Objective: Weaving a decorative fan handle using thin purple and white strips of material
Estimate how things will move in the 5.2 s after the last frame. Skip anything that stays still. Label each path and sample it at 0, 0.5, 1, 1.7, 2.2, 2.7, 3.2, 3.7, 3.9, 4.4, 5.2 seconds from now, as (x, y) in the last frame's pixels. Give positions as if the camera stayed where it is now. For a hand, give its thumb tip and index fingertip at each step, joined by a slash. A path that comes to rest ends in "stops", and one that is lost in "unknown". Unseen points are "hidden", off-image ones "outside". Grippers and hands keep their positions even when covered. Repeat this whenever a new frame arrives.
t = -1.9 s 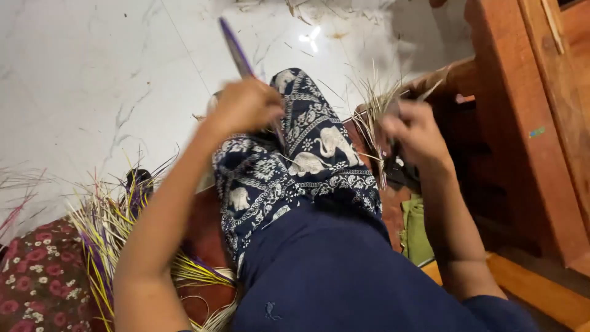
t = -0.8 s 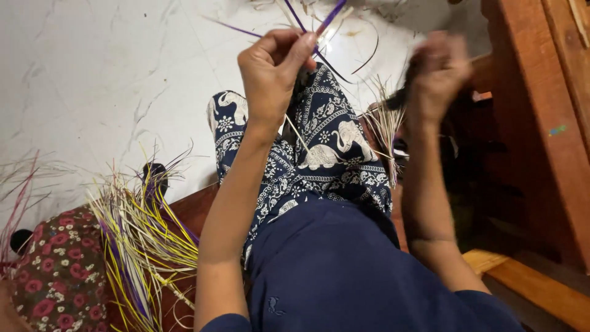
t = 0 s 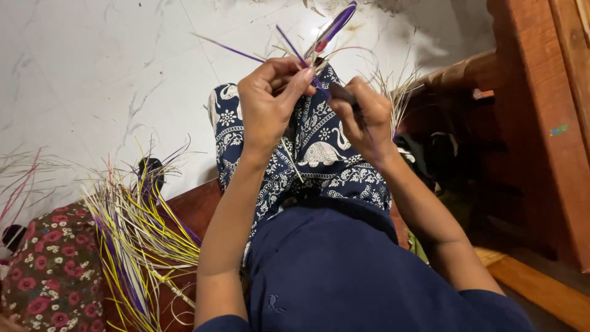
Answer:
purple and white woven fan: (325, 39) (315, 56) (305, 75) (305, 74) (305, 75) (307, 75) (308, 54) (308, 52) (314, 55) (304, 94) (309, 137)
black-handled knife: (347, 96) (415, 66) (407, 83) (350, 90) (342, 94) (341, 104) (432, 73) (412, 103) (440, 78) hidden hidden
tied bundle of white strips: (398, 103) (398, 103) (398, 103) (398, 103) (398, 103) (398, 103) (398, 103) (392, 81) (357, 48) (387, 52) hidden
left hand: (313, 73)/(310, 66) (322, 107)/(308, 82) (327, 134)/(316, 125) (323, 130)/(315, 125) (331, 135)/(325, 126) (331, 133)/(326, 126) (296, 93)/(287, 84) (296, 91)/(280, 78) (312, 103)/(290, 88) (371, 146)/(364, 128) (359, 30)/(341, 10)
right hand: (335, 99)/(340, 103) (370, 105)/(406, 55) (391, 90)/(380, 80) (335, 103)/(348, 110) (326, 109)/(348, 111) (325, 117)/(358, 119) (390, 93)/(430, 84) (394, 101)/(399, 99) (409, 79)/(424, 60) (350, 130)/(356, 110) (364, 53)/(361, 65)

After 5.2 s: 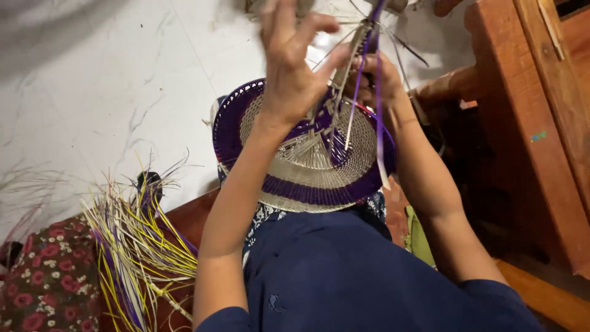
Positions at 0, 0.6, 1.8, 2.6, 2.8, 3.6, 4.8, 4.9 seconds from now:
purple and white woven fan: (306, 143) (306, 126) (315, 123) (315, 120) (316, 121) (317, 123) (321, 118) (322, 117)
black-handled knife: hidden (351, 31) (411, 68) (387, 15) (388, 14) (386, 17) (410, 5) (412, 5)
left hand: (350, 46)/(333, 28) (338, 24)/(338, 28) (336, 17)/(338, 39) (356, 28)/(351, 48) (355, 26)/(350, 47) (362, 35)/(361, 48) (361, 19)/(363, 2) (362, 18)/(365, 4)
right hand: (355, 65)/(353, 76) (346, 55)/(343, 59) (389, 96)/(387, 67) (363, 51)/(371, 21) (365, 51)/(371, 18) (365, 46)/(367, 18) (375, 40)/(378, 11) (375, 39)/(379, 12)

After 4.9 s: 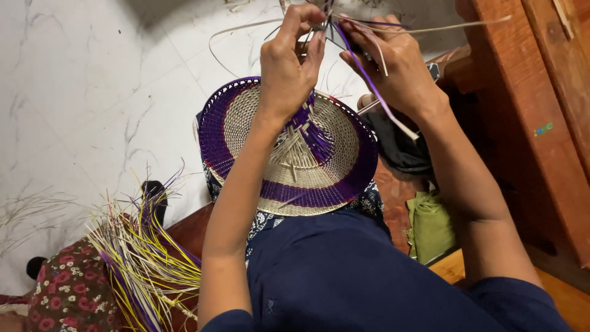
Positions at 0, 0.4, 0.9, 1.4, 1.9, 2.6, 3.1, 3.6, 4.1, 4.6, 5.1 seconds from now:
purple and white woven fan: (293, 144) (293, 143) (297, 145) (300, 145) (300, 149) (296, 143) (275, 138) (270, 155) (270, 172) (275, 161) (269, 167)
black-handled knife: (355, 48) (354, 44) (354, 45) (363, 47) (355, 43) (402, 69) outside (485, 134) stops
left hand: (323, 33)/(322, 20) (332, 37)/(332, 10) (323, 33)/(318, 20) (324, 38)/(318, 24) (315, 43)/(331, 36) (327, 45)/(309, 39) (274, 43)/(238, 1) (230, 63)/(162, 37) (234, 85)/(168, 54) (195, 109)/(149, 84) (235, 59)/(197, 27)
right hand: (342, 53)/(341, 24) (341, 50)/(342, 19) (339, 54)/(341, 20) (345, 57)/(353, 20) (336, 55)/(347, 22) (391, 86)/(391, 59) (531, 71)/(547, 55) unknown

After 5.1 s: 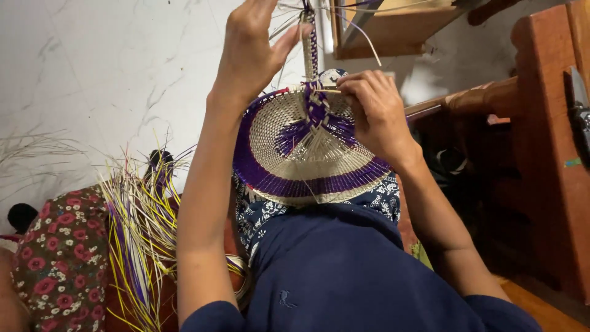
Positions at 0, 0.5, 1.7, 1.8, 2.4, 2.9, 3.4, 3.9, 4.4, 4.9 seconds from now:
left hand: (313, 27)/outside (312, 25)/(318, 4) (287, 8)/(290, 8) (285, 9)/(291, 4) (290, 15)/(295, 9) (278, 20)/(282, 14) (283, 24)/(286, 11) (289, 25)/(291, 14) (294, 26)/(301, 15) (298, 16)/(304, 19)
right hand: (347, 93)/(344, 90) (351, 100)/(346, 99) (313, 45)/(299, 23) (314, 42)/(298, 19) (310, 36)/(294, 23) (299, 38)/(291, 29) (302, 34)/(296, 30) (309, 39)/(302, 29) (318, 44)/(303, 28) (311, 48)/(309, 30)

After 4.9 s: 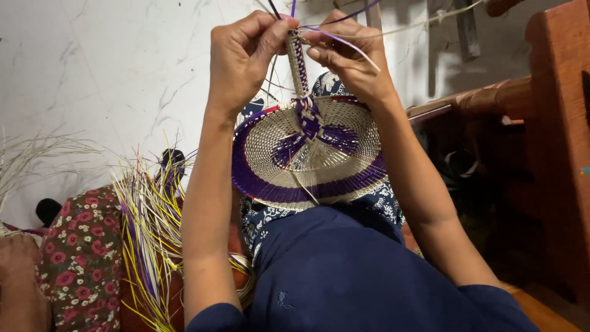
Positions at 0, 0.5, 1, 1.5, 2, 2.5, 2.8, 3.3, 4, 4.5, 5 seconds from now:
left hand: (289, 25)/(297, 27) (304, 68)/(300, 65) (285, 22)/(281, 24) (288, 23)/(286, 26) (291, 28)/(288, 26) (299, 32)/(295, 32) (310, 39)/(283, 31) (311, 37)/(306, 24) (305, 36)/(304, 25) (305, 34)/(304, 25) (299, 38)/(301, 28)
right hand: (307, 54)/(305, 36) (308, 56)/(305, 33) (309, 50)/(307, 34) (309, 50)/(308, 32) (309, 49)/(310, 32) (303, 58)/(311, 33) (318, 50)/(324, 56) (340, 44)/(316, 38) (320, 61)/(311, 47) (315, 56)/(306, 46) (310, 56)/(309, 49)

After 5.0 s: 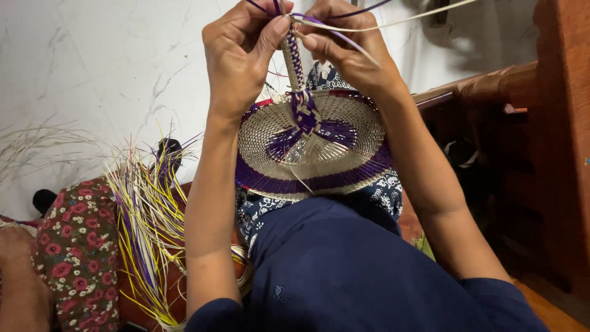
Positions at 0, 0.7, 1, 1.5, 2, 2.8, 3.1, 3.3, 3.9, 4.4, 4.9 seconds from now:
left hand: (288, 20)/(290, 9) (310, 46)/(304, 39) (289, 16)/(279, 13) (286, 14)/(280, 18) (301, 14)/(291, 19) (305, 17)/(300, 6) (305, 22)/(297, 6) (304, 22)/(299, 10) (299, 24)/(294, 11) (297, 31)/(293, 14) (313, 52)/(306, 53)
right hand: (301, 40)/(300, 32) (306, 41)/(306, 25) (300, 41)/(310, 26) (303, 41)/(313, 38) (300, 39)/(310, 38) (344, 48)/(317, 29) (321, 45)/(310, 31) (322, 48)/(310, 30) (319, 50)/(306, 34) (308, 50)/(312, 49) (306, 57)/(312, 46)

